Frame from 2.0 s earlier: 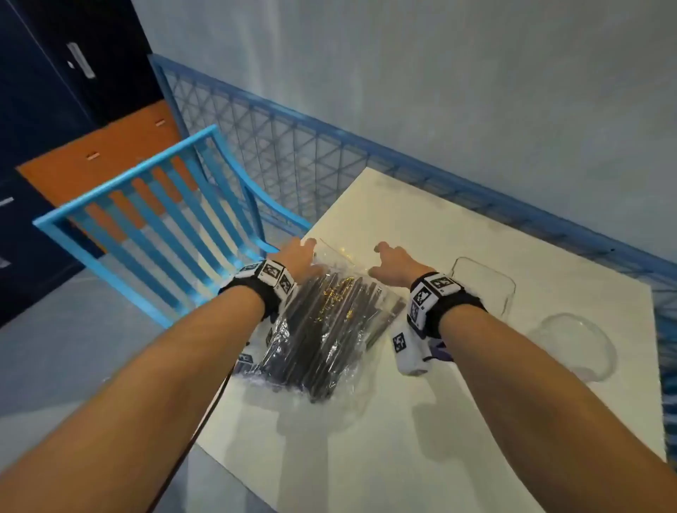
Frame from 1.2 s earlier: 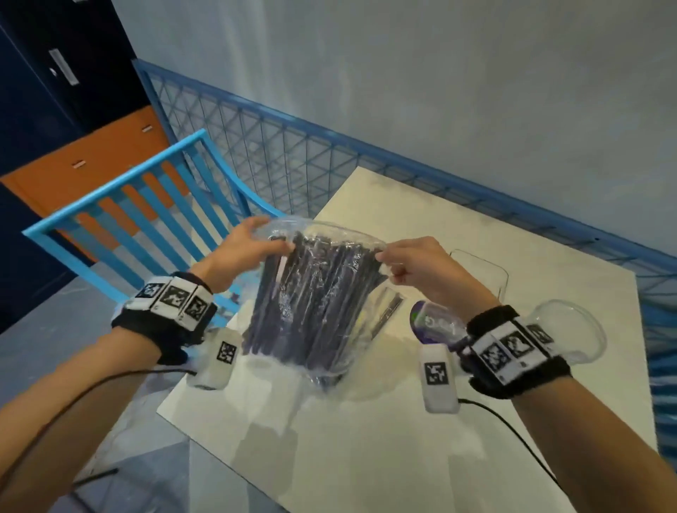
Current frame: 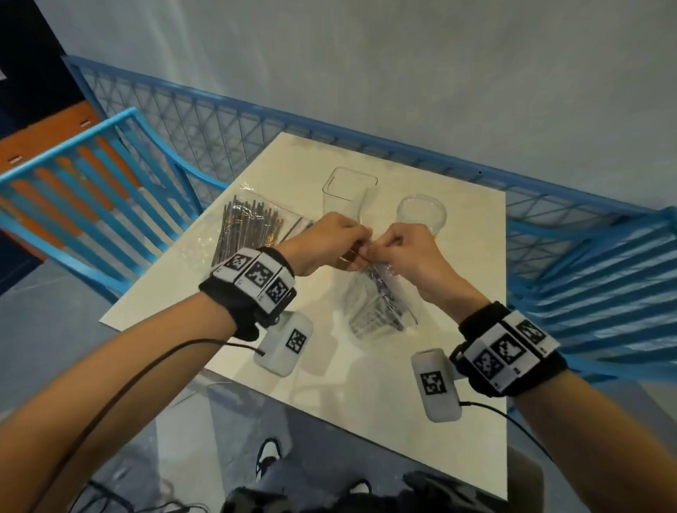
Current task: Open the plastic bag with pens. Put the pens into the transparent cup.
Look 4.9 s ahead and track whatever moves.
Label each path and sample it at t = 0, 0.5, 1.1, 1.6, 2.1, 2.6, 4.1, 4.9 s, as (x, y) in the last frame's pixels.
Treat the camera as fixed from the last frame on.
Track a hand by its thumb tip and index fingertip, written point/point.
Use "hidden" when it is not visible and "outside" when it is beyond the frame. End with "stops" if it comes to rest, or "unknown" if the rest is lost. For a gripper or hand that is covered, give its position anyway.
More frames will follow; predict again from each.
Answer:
clear plastic zip bag with white label: (376, 298) (355, 291) (346, 286) (357, 281) (347, 256) (350, 260) (362, 286) (406, 211)
bunch of dark wrapped pens: (376, 305) (354, 295) (346, 293) (357, 288) (346, 261) (350, 275) (361, 280) (401, 212)
left hand: (368, 233)/(371, 248) (367, 229)/(365, 244) (362, 227)/(355, 229) (348, 232)/(336, 233) (298, 221)/(325, 200) (328, 261)/(326, 192) (360, 280)/(359, 246) (391, 182)/(397, 199)
right hand: (360, 251)/(375, 252) (369, 236)/(373, 237) (372, 244)/(366, 246) (383, 230)/(375, 230) (408, 241)/(394, 231) (395, 261)/(392, 231) (414, 233)/(386, 245) (392, 184)/(393, 179)

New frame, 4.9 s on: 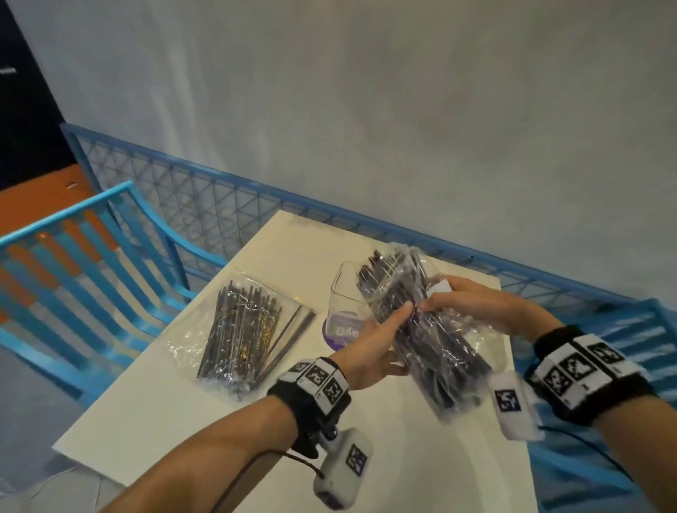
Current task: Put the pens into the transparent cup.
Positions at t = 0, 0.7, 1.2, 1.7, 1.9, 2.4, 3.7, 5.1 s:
clear plastic zip bag with white label: (432, 333) (433, 309) (440, 300) (446, 253) (440, 256) (421, 252) (441, 264) (445, 248)
bunch of dark wrapped pens: (425, 333) (428, 308) (427, 299) (425, 258) (424, 261) (404, 257) (414, 270) (414, 257)
left hand: (416, 305)/(417, 313) (371, 247)/(358, 263) (415, 265)/(419, 251) (399, 235)/(398, 228) (397, 237)/(402, 231) (379, 246)/(389, 232) (386, 275)/(405, 252) (390, 277)/(411, 242)
right hand: (417, 305)/(415, 296) (426, 301)/(437, 279) (437, 285)/(428, 256) (509, 256)/(499, 262) (487, 263)/(498, 261) (461, 249)/(474, 241) (479, 267)/(500, 268) (437, 251)/(431, 248)

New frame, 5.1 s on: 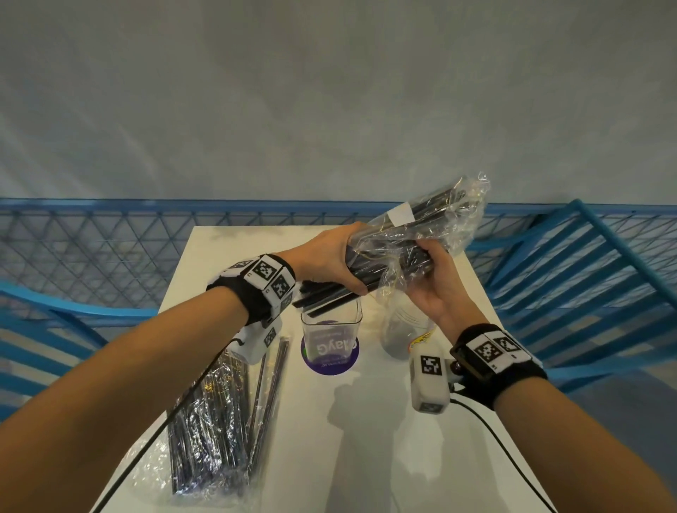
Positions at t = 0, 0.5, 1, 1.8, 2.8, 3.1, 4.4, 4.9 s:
clear plastic zip bag with white label: (418, 233) (434, 207) (405, 180) (348, 190) (354, 204) (340, 215) (319, 218) (333, 224)
bunch of dark wrapped pens: (386, 254) (399, 236) (388, 217) (343, 226) (347, 234) (338, 241) (318, 244) (331, 250)
square transparent cup: (331, 334) (331, 334) (331, 334) (331, 334) (320, 343) (319, 350) (312, 366) (324, 349)
left hand: (369, 289)/(376, 235) (386, 273)/(388, 217) (382, 271)/(374, 211) (352, 273)/(333, 230) (354, 297)/(332, 253) (348, 306)/(328, 269) (327, 313)/(318, 287) (344, 320)/(334, 285)
right hand: (410, 239)/(400, 235) (421, 209)/(404, 212) (395, 197)/(392, 197) (336, 206)/(355, 202) (347, 232)/(350, 221) (331, 244)/(338, 231) (305, 244)/(323, 227) (327, 267)/(334, 244)

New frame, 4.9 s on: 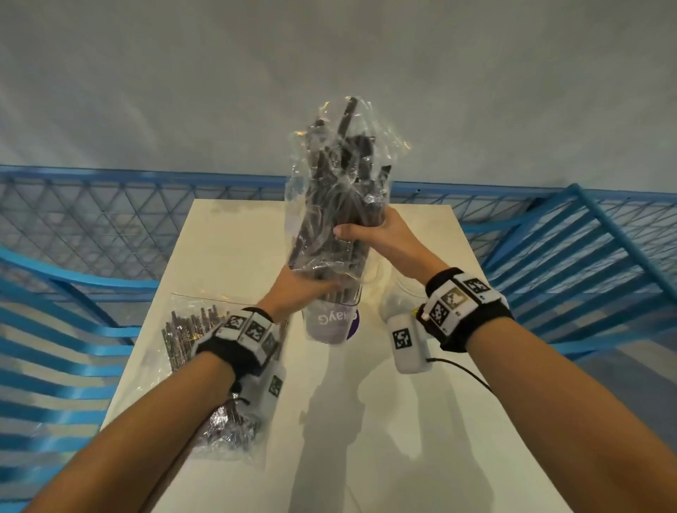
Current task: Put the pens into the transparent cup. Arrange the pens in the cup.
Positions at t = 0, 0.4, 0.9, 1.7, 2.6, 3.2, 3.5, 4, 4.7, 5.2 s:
clear plastic zip bag with white label: (341, 190) (347, 185) (361, 199) (352, 204) (343, 213) (326, 234) (324, 225) (338, 212) (392, 113) (430, 349)
bunch of dark wrapped pens: (338, 217) (342, 217) (352, 231) (343, 249) (340, 271) (336, 284) stops
left hand: (349, 285)/(340, 253) (331, 244)/(332, 218) (315, 261)/(316, 246) (321, 262)/(313, 255) (323, 279)/(314, 276) (321, 275)/(322, 270) (292, 256)/(302, 259) (288, 224)/(296, 226) (295, 133)/(302, 139) (364, 313)/(371, 328)
right hand: (335, 232)/(341, 211) (348, 233)/(347, 210) (359, 242)/(358, 223) (356, 229)/(357, 209) (355, 230)/(356, 212) (322, 212)/(313, 188) (334, 206)/(331, 181) (361, 184)/(353, 168) (479, 82)/(478, 60) (520, 322)/(516, 333)

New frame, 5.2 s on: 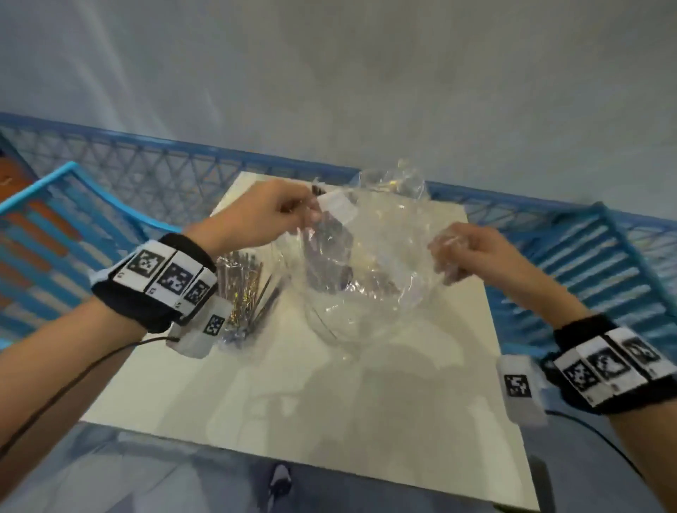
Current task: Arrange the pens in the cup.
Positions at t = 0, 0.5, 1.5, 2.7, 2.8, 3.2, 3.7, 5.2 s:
clear plastic zip bag with white label: (370, 259) (425, 353) (374, 285) stops
bunch of dark wrapped pens: (328, 245) (328, 245) (328, 245) (331, 233) stops
left hand: (318, 213)/(319, 220) (401, 316)/(400, 315) (432, 340)/(412, 297) (313, 199)/(325, 174) (314, 190)/(321, 183) (314, 203)/(314, 212) (325, 215)/(328, 205) (323, 193)/(331, 187)
right hand: (439, 245)/(434, 253) (394, 374)/(400, 318) (472, 353)/(472, 340) (326, 234)/(348, 186) (334, 224)/(345, 195) (346, 214)/(341, 189) (335, 231)/(335, 225) (362, 210)/(363, 207)

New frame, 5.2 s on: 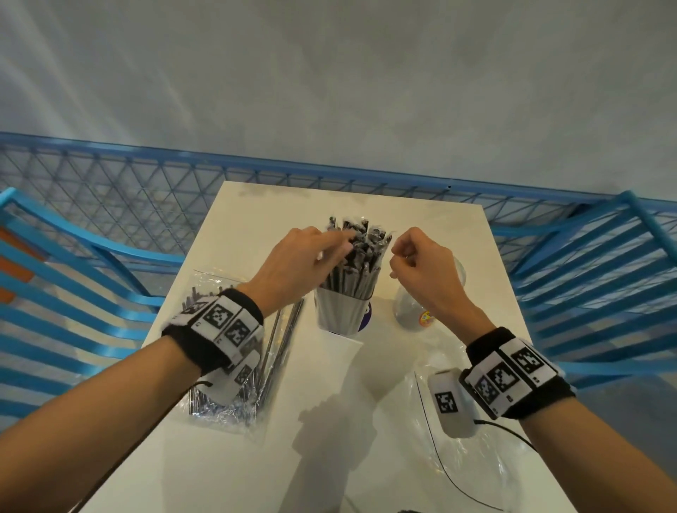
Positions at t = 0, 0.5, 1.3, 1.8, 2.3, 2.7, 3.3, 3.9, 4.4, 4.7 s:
left hand: (345, 244)/(353, 231) (320, 263)/(325, 249) (335, 225)/(342, 206) (339, 213)/(346, 206) (353, 219)/(358, 217) (351, 235)/(356, 233) (336, 258)/(342, 243) (351, 269)/(349, 251) (335, 265)/(346, 234) (360, 289)/(367, 241)
right hand: (394, 255)/(396, 253) (374, 274)/(377, 261) (373, 236)/(369, 225) (405, 221)/(383, 209) (400, 254)/(386, 253) (391, 268)/(384, 262) (371, 257)/(370, 258) (365, 260)/(371, 254) (364, 269)/(375, 249) (375, 270)/(381, 251)

